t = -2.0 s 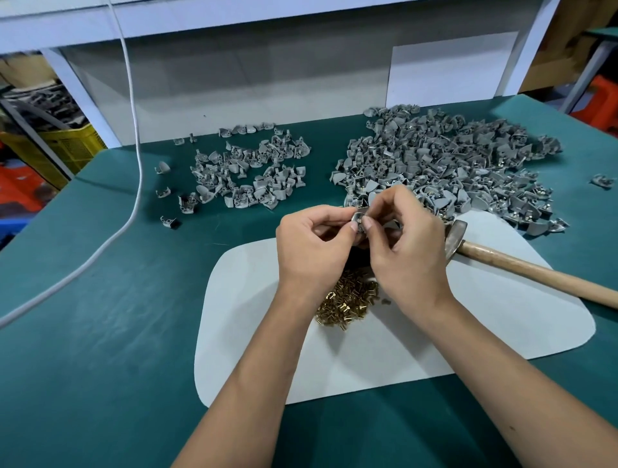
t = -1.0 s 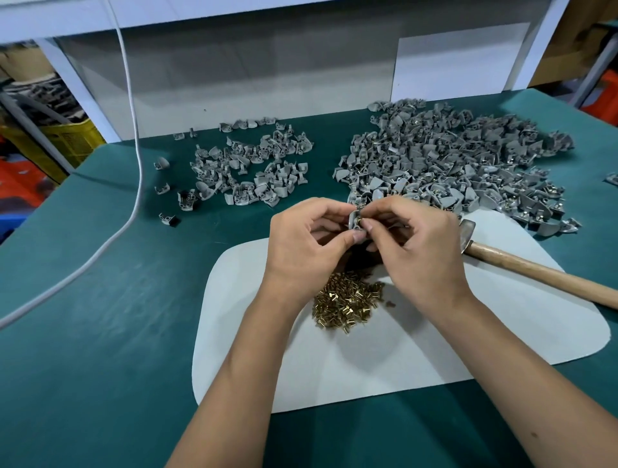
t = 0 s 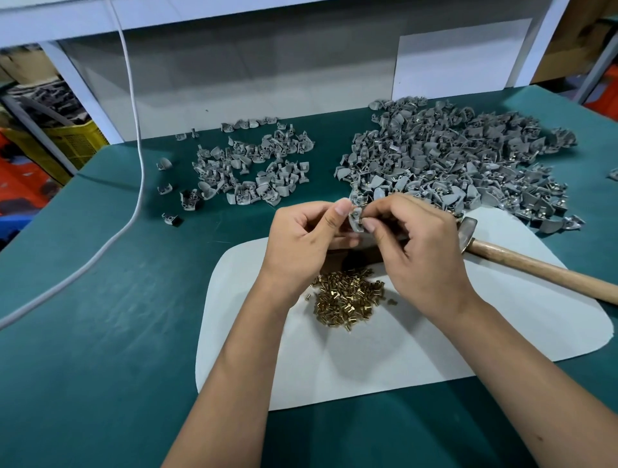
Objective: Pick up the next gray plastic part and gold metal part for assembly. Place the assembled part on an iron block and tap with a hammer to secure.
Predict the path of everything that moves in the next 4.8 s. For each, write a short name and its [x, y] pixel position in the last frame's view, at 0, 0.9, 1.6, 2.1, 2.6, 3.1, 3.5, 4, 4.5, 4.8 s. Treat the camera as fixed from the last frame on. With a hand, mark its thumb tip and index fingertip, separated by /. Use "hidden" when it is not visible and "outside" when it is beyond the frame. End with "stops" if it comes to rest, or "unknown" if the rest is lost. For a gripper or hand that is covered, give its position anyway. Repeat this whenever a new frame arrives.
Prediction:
wooden-handled hammer: [466, 235] [466, 235] [464, 238] [391, 181] [366, 196] [381, 186] [462, 223] [467, 218] stops
small gray plastic part: [355, 219] [362, 219] [359, 231] [359, 232] [354, 233] [358, 231] [351, 221] [357, 218] stops
left hand: [346, 207]/[357, 216] [363, 236]/[358, 215] [351, 233]/[349, 229] [346, 237]/[349, 232] [344, 237]/[347, 233] [347, 235]/[349, 233] [341, 223]/[345, 226] [350, 224]/[352, 220] [361, 225]/[353, 198] [363, 233]/[350, 199]
right hand: [371, 218]/[368, 215] [374, 221]/[371, 221] [477, 246]/[487, 251] [395, 187]/[407, 209] [367, 204]/[378, 211] [383, 191]/[387, 196] [475, 234]/[482, 235] [365, 213]/[360, 211] [375, 213]/[372, 210] [370, 215]/[368, 210]

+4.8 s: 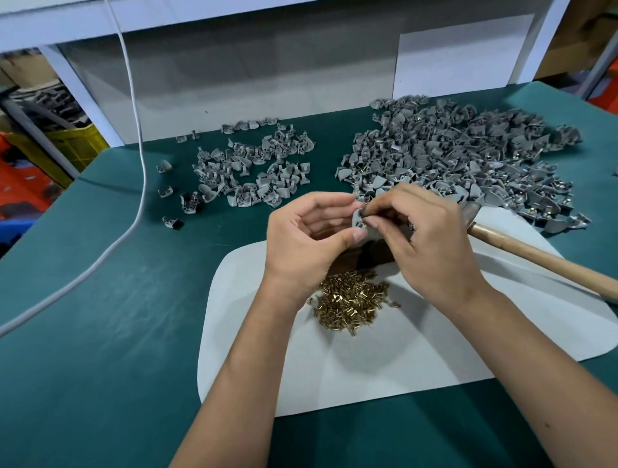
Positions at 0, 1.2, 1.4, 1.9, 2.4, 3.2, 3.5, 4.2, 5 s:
wooden-handled hammer: [469, 217] [469, 217] [465, 208] [457, 188] [368, 212] [361, 206] [364, 197] [387, 189] [355, 181]
small gray plastic part: [358, 219] [364, 214] [358, 222] [354, 236] [352, 234] [346, 237] [344, 236] [351, 234] [347, 224]
left hand: [365, 236]/[352, 201] [367, 226]/[362, 201] [350, 214]/[357, 216] [350, 224]/[356, 216] [345, 228]/[352, 219] [340, 227]/[345, 219] [338, 227]/[343, 220] [341, 223]/[344, 223] [357, 238]/[351, 216]
right hand: [372, 217]/[371, 212] [375, 216]/[373, 213] [423, 207]/[438, 209] [470, 200]/[483, 223] [374, 214]/[380, 221] [368, 209]/[377, 216] [370, 201]/[375, 205] [393, 194]/[400, 201] [355, 216]/[362, 193]

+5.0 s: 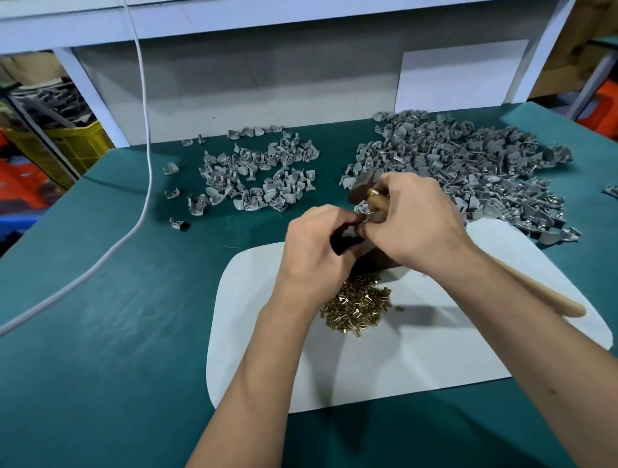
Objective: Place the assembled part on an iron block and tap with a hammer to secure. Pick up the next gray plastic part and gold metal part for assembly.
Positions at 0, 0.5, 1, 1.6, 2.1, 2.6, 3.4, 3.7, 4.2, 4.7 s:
wooden-handled hammer: [365, 189] [389, 192] [381, 192] [379, 201] [402, 183] [477, 236] stops
small gray plastic part: [353, 230] [352, 232] [358, 236] [360, 237] [357, 235] [362, 224] [364, 228] [365, 225] [363, 222] [367, 226]
left hand: [363, 244]/[358, 223] [356, 242]/[342, 216] [357, 248]/[350, 226] [360, 249]/[354, 229] [360, 246]/[356, 225] [366, 234]/[354, 216] [377, 245]/[365, 224] [374, 241]/[366, 217] [369, 240]/[364, 216] [376, 244]/[365, 222]
right hand: [362, 223]/[369, 201] [389, 199]/[406, 216] [377, 202]/[392, 214] [376, 205]/[387, 211] [394, 191]/[409, 202] [488, 254]/[490, 255] [375, 222]/[371, 223] [379, 220]/[374, 221] [384, 217]/[377, 215] [377, 221]/[371, 219]

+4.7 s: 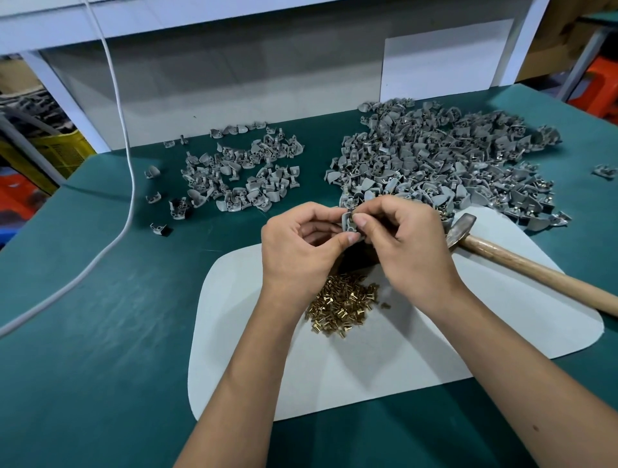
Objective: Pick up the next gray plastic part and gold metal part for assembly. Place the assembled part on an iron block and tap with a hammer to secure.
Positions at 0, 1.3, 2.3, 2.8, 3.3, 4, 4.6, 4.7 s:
wooden-handled hammer: [461, 231] [461, 231] [461, 231] [461, 231] [461, 231] [456, 237] [383, 193] [374, 188]
left hand: [358, 240]/[346, 218] [356, 237]/[352, 223] [343, 218]/[346, 208] [351, 239]/[347, 215] [357, 243]/[350, 222] [340, 235]/[343, 225] [343, 236]/[341, 232] [342, 237]/[341, 232]
right hand: [358, 216]/[352, 214] [361, 225]/[353, 223] [365, 216]/[362, 214] [362, 224]/[359, 225] [363, 228]/[362, 228] [467, 249]/[483, 244] [384, 205]/[397, 226] [379, 193]/[391, 213]

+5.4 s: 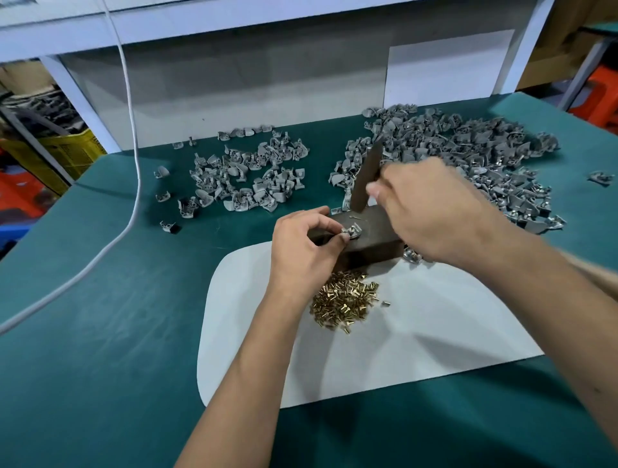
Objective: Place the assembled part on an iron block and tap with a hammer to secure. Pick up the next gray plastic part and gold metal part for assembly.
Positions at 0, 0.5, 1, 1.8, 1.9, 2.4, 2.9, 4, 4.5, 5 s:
wooden-handled hammer: [367, 176] [361, 196] [363, 199] [463, 218] [463, 235] [458, 242] stops
small gray plastic part: [353, 231] [350, 233] [349, 232] [361, 234] [364, 234] [366, 235] [376, 198] hidden hidden hidden
small gray plastic part: hidden hidden hidden hidden hidden hidden hidden hidden [270, 205] [292, 208]
small gold rivet: hidden hidden hidden hidden hidden hidden hidden [317, 285] [324, 261] [341, 233]
left hand: [345, 237]/[345, 233] [341, 237]/[342, 234] [342, 236]/[342, 232] [350, 237]/[354, 238] [351, 238]/[355, 238] [353, 234]/[357, 235] [275, 214]/[278, 218] [272, 206]/[274, 192] [270, 213]/[276, 207] [306, 205]/[302, 201]
right hand: [369, 179]/[389, 201] [363, 202]/[385, 217] [363, 199]/[380, 211] [465, 233]/[482, 237] [470, 251]/[477, 252] [359, 244]/[357, 232] [379, 212]/[380, 195] [322, 283]/[321, 285] [336, 255]/[321, 254] [351, 231]/[340, 226]

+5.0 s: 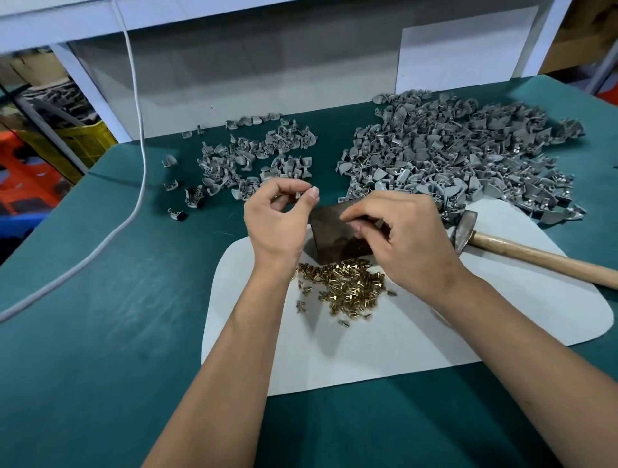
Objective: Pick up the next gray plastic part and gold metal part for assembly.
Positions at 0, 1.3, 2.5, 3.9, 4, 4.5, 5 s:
small gray plastic part: [297, 196] [358, 198] [361, 198] [366, 198] [371, 195] [370, 199] [371, 204]
small gold rivet: [346, 222] [363, 201] [367, 198] [371, 194] [375, 195] stops
left hand: [312, 193]/[307, 189] [356, 210]/[356, 185] [358, 210]/[357, 189] [349, 196]/[357, 184] [357, 203]/[358, 184] [371, 216]/[371, 197] [370, 217]/[377, 200]
right hand: [356, 220]/[345, 214] [370, 200]/[366, 196] [375, 200]/[371, 195] [382, 193]/[380, 191] [385, 190]/[385, 191] [383, 199]/[381, 199] [384, 203]/[379, 202]

